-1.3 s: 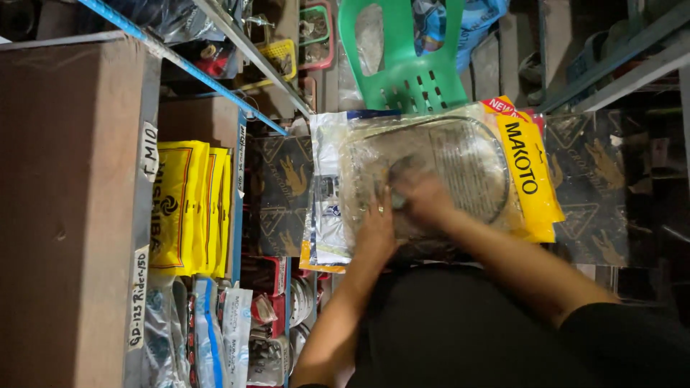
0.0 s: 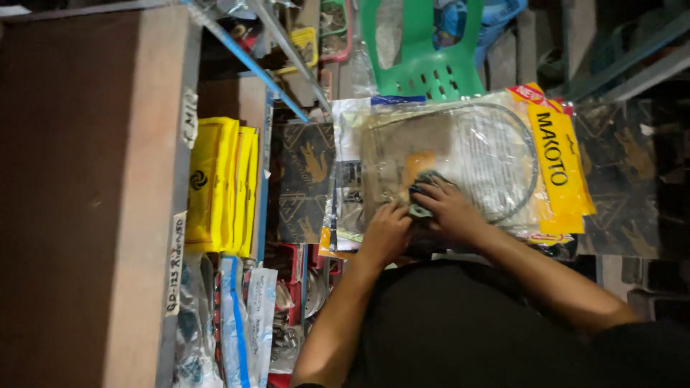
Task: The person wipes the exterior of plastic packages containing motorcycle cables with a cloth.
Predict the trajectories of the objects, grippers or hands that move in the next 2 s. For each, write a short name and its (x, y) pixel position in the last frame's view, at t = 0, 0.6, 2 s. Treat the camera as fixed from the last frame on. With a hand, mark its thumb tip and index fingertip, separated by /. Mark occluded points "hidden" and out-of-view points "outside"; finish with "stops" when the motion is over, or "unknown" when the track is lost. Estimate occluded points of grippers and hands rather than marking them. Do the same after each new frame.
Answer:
dark green wiping cloth: (425, 190) (436, 212) (450, 238)
clear Makoto cable package with yellow header: (469, 170) (467, 174) (438, 211)
left hand: (411, 232)/(407, 222) (407, 239)/(400, 237) (357, 247)/(360, 241)
right hand: (431, 223)/(413, 195) (447, 239)/(429, 217) (455, 256)/(443, 232)

